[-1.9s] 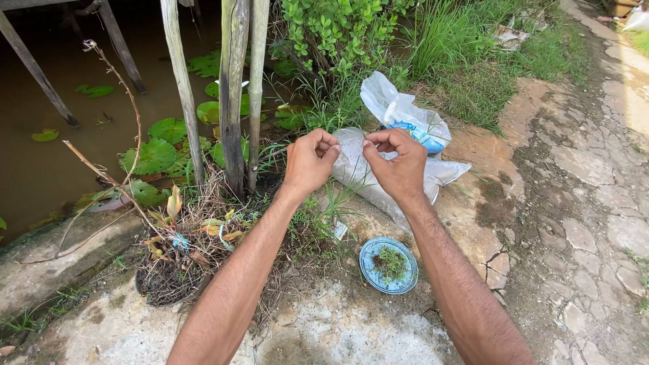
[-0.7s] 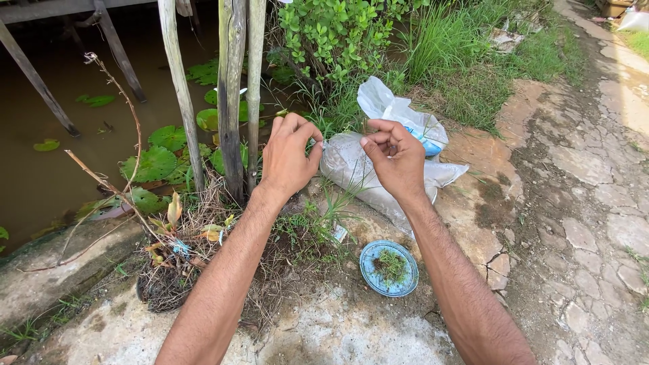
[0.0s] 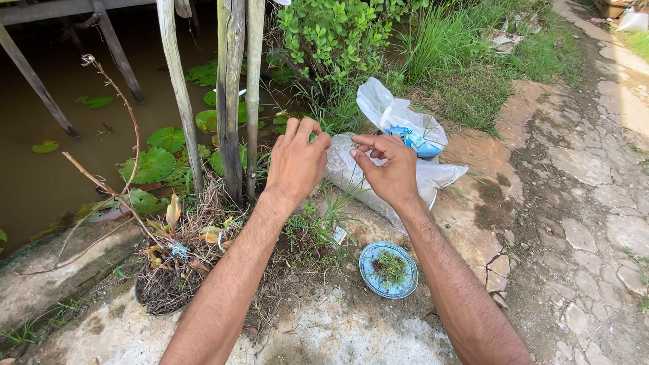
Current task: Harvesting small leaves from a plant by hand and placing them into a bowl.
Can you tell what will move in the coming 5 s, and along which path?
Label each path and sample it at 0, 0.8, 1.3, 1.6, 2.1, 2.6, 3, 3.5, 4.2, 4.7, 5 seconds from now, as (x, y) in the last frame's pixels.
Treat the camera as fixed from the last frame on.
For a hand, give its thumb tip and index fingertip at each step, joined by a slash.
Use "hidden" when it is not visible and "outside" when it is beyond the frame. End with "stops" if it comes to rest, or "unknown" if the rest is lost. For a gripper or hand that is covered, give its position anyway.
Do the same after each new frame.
tiny thin plant sprig: (351, 150) (352, 149) (348, 149) (355, 147) (351, 153) (353, 147) (351, 149) (352, 148) (394, 142) (414, 190) (420, 215)
left hand: (320, 154)/(323, 147) (329, 161)/(328, 154) (338, 157)/(335, 150) (332, 158)/(330, 151) (346, 156)/(345, 151) (342, 154)/(343, 147) (345, 152)/(345, 145) (342, 155)/(339, 151) (348, 165)/(347, 161) (380, 197)/(379, 194) (394, 217)/(393, 215)
right hand: (351, 154)/(354, 137) (356, 152)/(359, 148) (355, 155)/(356, 150) (361, 151)/(361, 142) (359, 159)/(357, 153) (357, 151)/(358, 141) (353, 153)/(354, 146) (360, 151)/(361, 144) (399, 146)/(398, 142) (417, 195)/(418, 193) (421, 219)/(423, 218)

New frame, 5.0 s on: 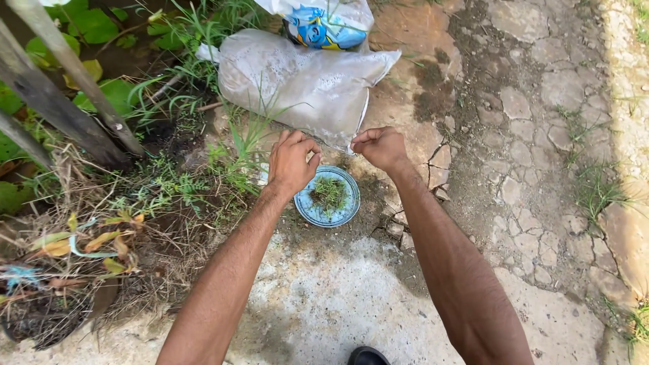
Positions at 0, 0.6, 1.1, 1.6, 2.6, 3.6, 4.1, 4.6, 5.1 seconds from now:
left hand: (317, 156)/(315, 154) (323, 172)/(328, 164) (300, 169)/(300, 159) (217, 178)/(217, 165) (208, 215)/(203, 208) (222, 206)/(221, 186) (222, 207)/(219, 189) (217, 205)/(213, 187) (214, 208)/(207, 188)
right hand: (352, 148)/(355, 146) (351, 172)/(351, 171) (331, 161)/(330, 157) (268, 170)/(267, 161) (239, 224)/(239, 215) (247, 191)/(243, 186) (240, 192)/(237, 186) (237, 191)/(239, 187) (243, 191)/(242, 189)

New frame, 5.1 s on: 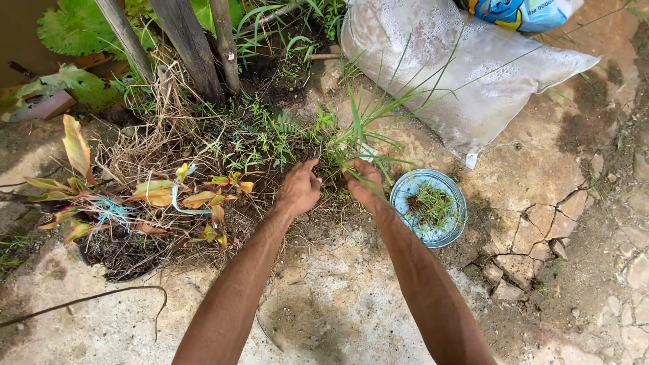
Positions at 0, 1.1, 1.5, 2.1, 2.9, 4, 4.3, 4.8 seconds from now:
small green leafy sprig: hidden (395, 149) (424, 124) (435, 103) (495, 66) (599, 7) outside outside
left hand: (315, 185)/(312, 160) (337, 184)/(342, 144) (368, 179)/(367, 127) (403, 158)/(390, 146) (370, 189)/(368, 174) (573, 41)/(566, 28) outside outside
right hand: (343, 172)/(343, 170) (398, 165)/(392, 160) (427, 148)/(420, 148) (436, 131)/(430, 133) (482, 99)/(465, 103) (567, 71)/(543, 73) outside outside

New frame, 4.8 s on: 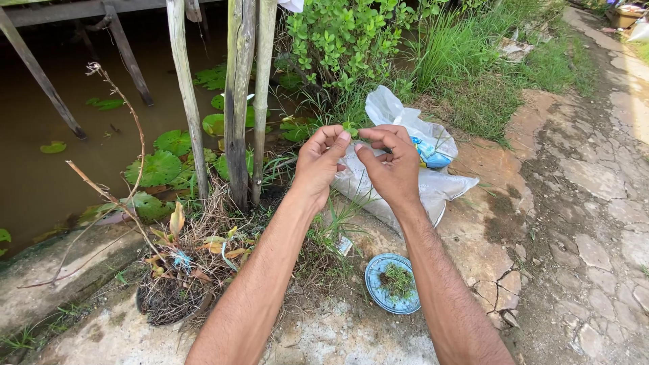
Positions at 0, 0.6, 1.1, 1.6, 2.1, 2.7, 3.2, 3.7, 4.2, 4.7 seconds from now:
small green leafy sprig: (350, 130) (350, 133) (349, 143) (339, 136) (343, 139) (340, 147) (324, 141) (333, 141) (364, 159) (385, 205)
left hand: (347, 136)/(347, 134) (344, 142)/(346, 136) (351, 154)/(348, 148) (341, 146)/(341, 145) (345, 149)/(344, 149) (345, 153)/(344, 156) (326, 146)/(326, 146) (337, 150)/(336, 154) (366, 168)/(365, 168) (387, 211)/(385, 211)
right hand: (357, 148)/(361, 132) (356, 150)/(357, 144) (356, 157)/(358, 148) (357, 156)/(357, 139) (356, 156)/(360, 150) (354, 165)/(360, 160) (351, 179)/(351, 171) (360, 164)/(361, 161) (396, 172)/(393, 168) (402, 230)/(400, 229)

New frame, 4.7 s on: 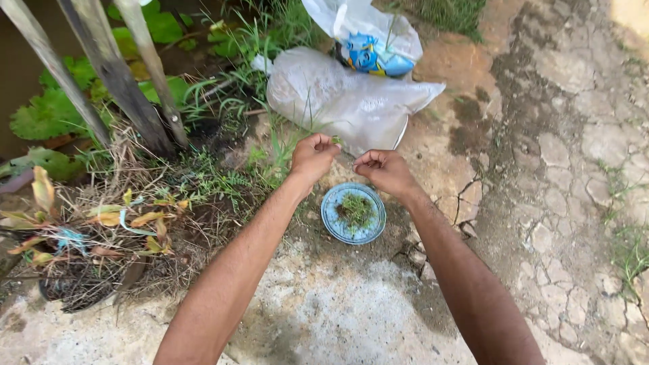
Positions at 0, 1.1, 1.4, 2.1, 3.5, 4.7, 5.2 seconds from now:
left hand: (339, 147)/(337, 147) (346, 193)/(342, 186) (332, 189)/(329, 180) (249, 184)/(246, 180) (239, 218)/(243, 196) (260, 186)/(257, 177) (257, 178)/(253, 175)
right hand: (357, 169)/(355, 167) (368, 192)/(363, 187) (345, 192)/(339, 184) (276, 211)/(272, 205) (257, 252)/(257, 236) (274, 186)/(259, 170) (274, 178)/(266, 170)

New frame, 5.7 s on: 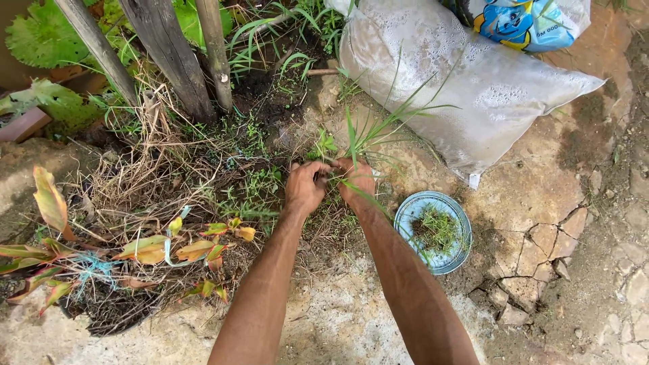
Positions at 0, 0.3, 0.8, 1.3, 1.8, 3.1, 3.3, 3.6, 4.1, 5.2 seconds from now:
long-bladed grass tuft: (324, 154) (324, 154) (309, 165) (299, 157) (313, 152) (294, 165) (299, 164) (330, 114) hidden hidden
left hand: (322, 183)/(327, 172) (330, 181)/(330, 174) (323, 178)/(322, 176) (314, 175)/(318, 175) (316, 175)/(323, 180) (288, 192)/(298, 189) (291, 193)/(300, 189) (316, 155)/(324, 144) (432, 73)/(435, 50) (646, 143)/(647, 47)
right hand: (340, 176)/(334, 165) (341, 167)/(339, 165) (335, 174)/(333, 168) (331, 176)/(330, 170) (350, 164)/(343, 162) (344, 162)/(341, 158) (343, 182)/(340, 172) (344, 160)/(352, 158) (618, 71)/(521, 130) unknown

